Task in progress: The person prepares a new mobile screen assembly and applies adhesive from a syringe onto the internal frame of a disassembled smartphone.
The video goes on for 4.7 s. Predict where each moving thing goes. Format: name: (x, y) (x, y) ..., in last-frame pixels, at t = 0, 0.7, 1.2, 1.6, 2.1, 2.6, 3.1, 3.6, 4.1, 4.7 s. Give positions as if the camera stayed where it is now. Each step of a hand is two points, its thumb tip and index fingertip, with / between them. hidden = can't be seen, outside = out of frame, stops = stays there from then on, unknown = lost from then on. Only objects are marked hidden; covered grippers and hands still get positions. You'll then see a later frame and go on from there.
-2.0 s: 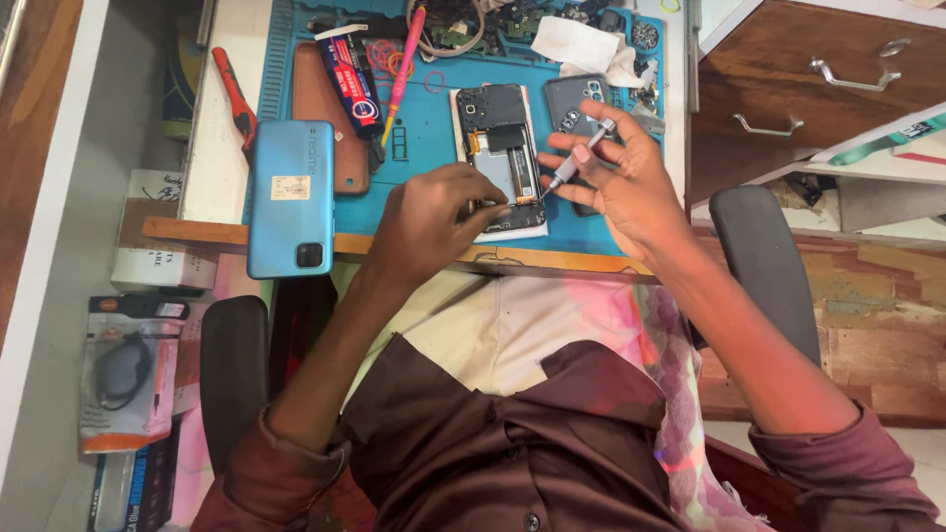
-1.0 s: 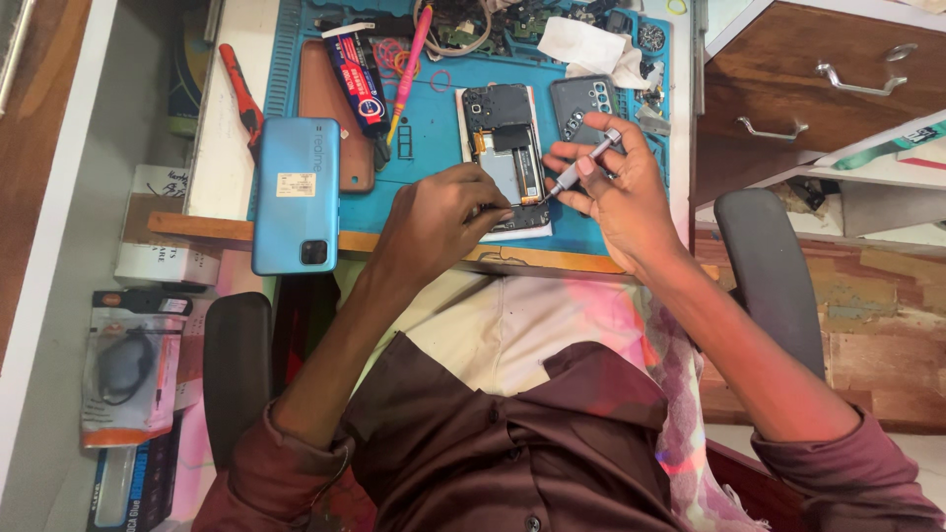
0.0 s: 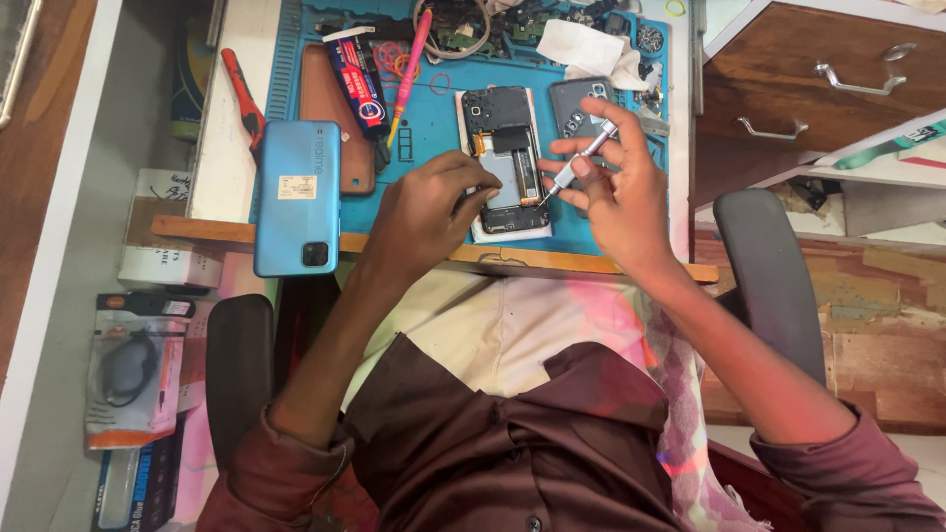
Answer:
silver precision screwdriver: (579, 160) (581, 160) (579, 157) (579, 158) (580, 157) (577, 158) (545, 194) (555, 190) stops
left hand: (493, 193)/(495, 182) (494, 200)/(494, 188) (508, 215)/(511, 206) (510, 228)/(525, 215) (509, 234)/(526, 217) (508, 230)/(523, 217) (513, 221)/(521, 209) (503, 211)/(502, 204) (502, 211)/(495, 202) (484, 201)/(498, 195)
right hand: (576, 162)/(587, 107) (577, 156)/(589, 105) (572, 158)/(584, 104) (574, 157)/(584, 106) (575, 156)/(586, 103) (570, 156)/(582, 99) (566, 203)/(535, 155) (572, 202)/(547, 148) (568, 200)/(550, 142) (565, 200)/(540, 144)

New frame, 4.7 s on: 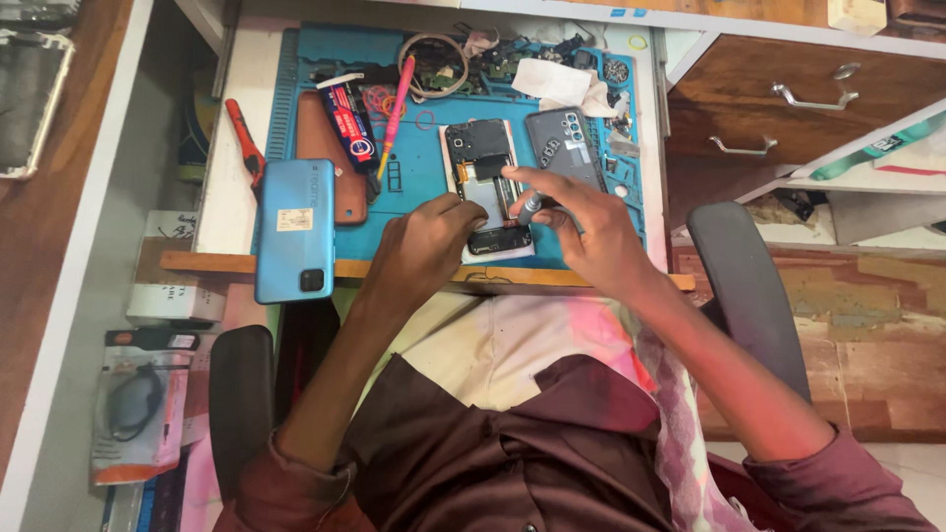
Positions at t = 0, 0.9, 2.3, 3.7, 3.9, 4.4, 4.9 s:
silver precision screwdriver: (528, 210) (531, 199) (551, 190) (538, 172) (555, 176) (554, 205) (544, 213)
left hand: (467, 224)/(480, 217) (477, 226)/(474, 215) (496, 227)/(494, 215) (475, 230)/(468, 196) (475, 234)/(465, 199) (474, 233)/(466, 196) (486, 241)/(472, 195)
right hand: (540, 219)/(512, 170) (528, 220)/(518, 153) (542, 201)/(587, 130) (530, 185)/(564, 109) (547, 186)/(583, 115) (550, 219)/(580, 149) (540, 224)/(565, 162)

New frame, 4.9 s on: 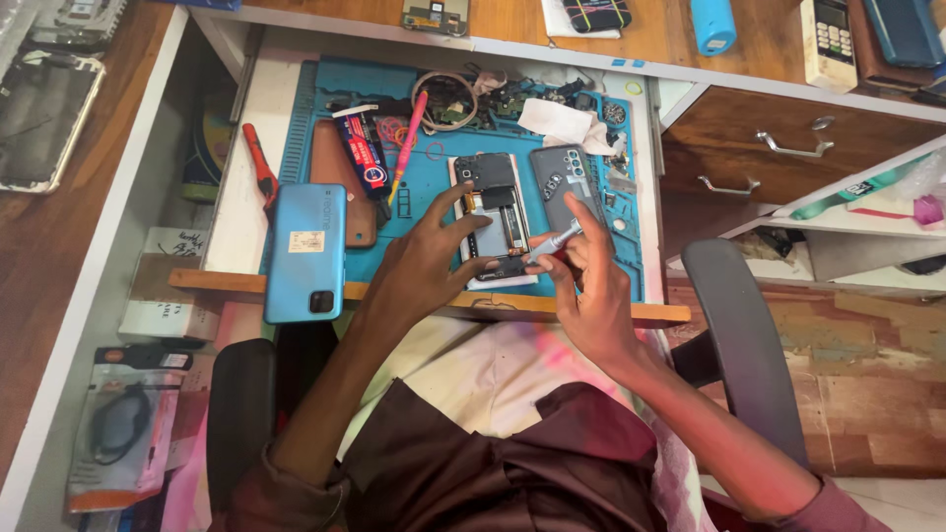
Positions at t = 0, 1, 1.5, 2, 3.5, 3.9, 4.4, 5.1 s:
silver precision screwdriver: (551, 244) (540, 251) (538, 253) (536, 255) (524, 254) (519, 249) (521, 248) (617, 183)
right hand: (548, 254)/(573, 198) (553, 263)/(531, 219) (535, 265)/(527, 218) (541, 268)/(532, 218) (533, 265)/(521, 221) (527, 261)/(530, 209) (526, 259)/(533, 205) (605, 200)/(629, 165)

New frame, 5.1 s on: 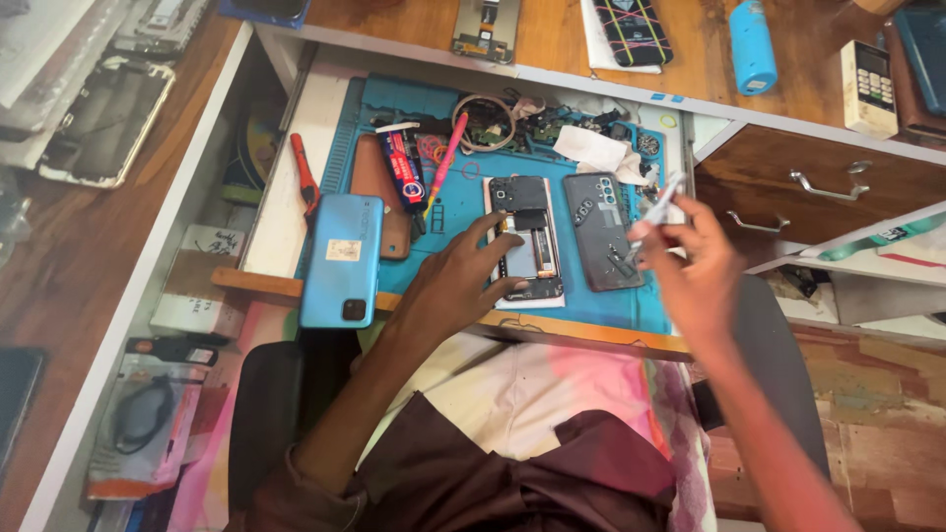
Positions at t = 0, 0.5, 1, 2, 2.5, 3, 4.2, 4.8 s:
silver precision screwdriver: (655, 214) (684, 226) (682, 215) (659, 196) stops
right hand: (640, 230)/(666, 197) (676, 239)/(692, 232) (675, 227)/(694, 207) unknown

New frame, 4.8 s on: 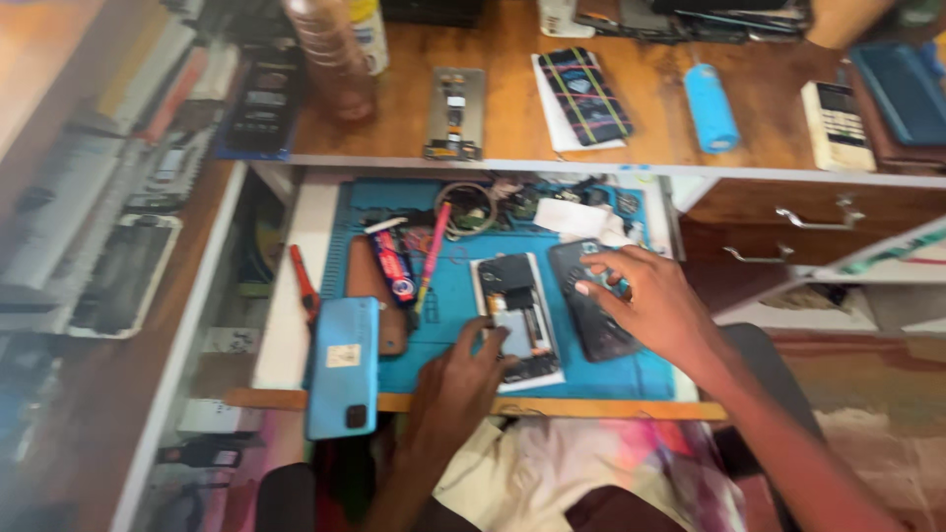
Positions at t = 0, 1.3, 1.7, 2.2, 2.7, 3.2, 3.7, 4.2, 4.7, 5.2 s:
silver precision screwdriver: (608, 271) (608, 271) (608, 271) (622, 284) (620, 293) (620, 294) (622, 294) (606, 272) (569, 251) (564, 246)
left hand: (505, 358)/(499, 329) (475, 358)/(491, 332) (455, 359)/(478, 332) (442, 351)/(477, 334) (458, 337)/(494, 334) (452, 340)/(482, 335) (429, 345)/(462, 332) (403, 372)/(443, 360) (515, 390)/(538, 360) (561, 400)/(575, 373)
right hand: (582, 288)/(585, 265) (621, 290)/(631, 276) (631, 291)/(641, 281) (651, 345)/(663, 310) (650, 344)/(662, 313) (649, 346)/(662, 315) (659, 341)/(667, 313) (666, 326)/(641, 294) (613, 313)/(610, 256) (605, 316)/(598, 261)

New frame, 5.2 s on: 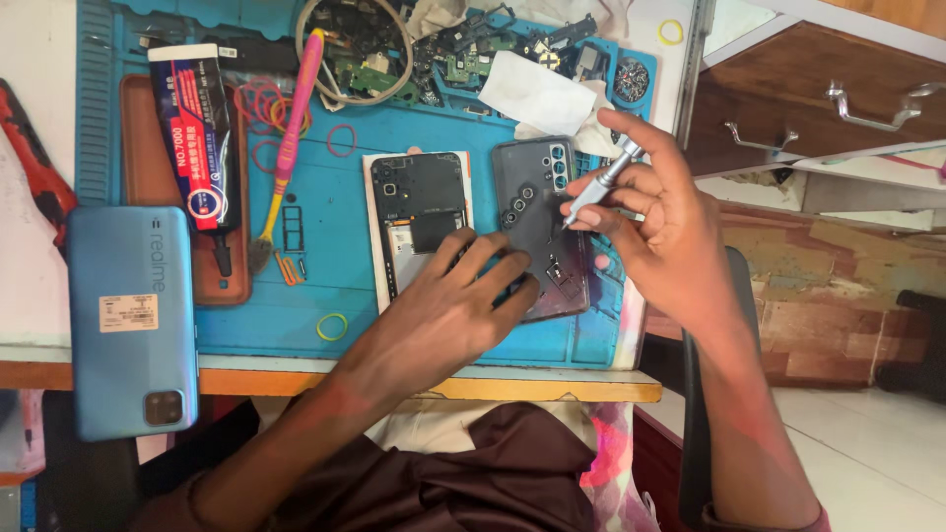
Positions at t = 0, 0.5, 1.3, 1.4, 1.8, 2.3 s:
silver precision screwdriver: (599, 189) (605, 207) (568, 237) (572, 236) (567, 202) (538, 188)
left hand: (494, 317)/(521, 283) (490, 317)/(519, 284) (491, 317)/(519, 281) (492, 316)/(516, 280) (522, 303)/(506, 238) (462, 268)/(464, 243)
right hand: (586, 212)/(607, 119) (608, 234)/(594, 146) (567, 269)/(550, 189) (571, 263)/(559, 177) (559, 225)/(596, 115) (554, 193)/(583, 92)

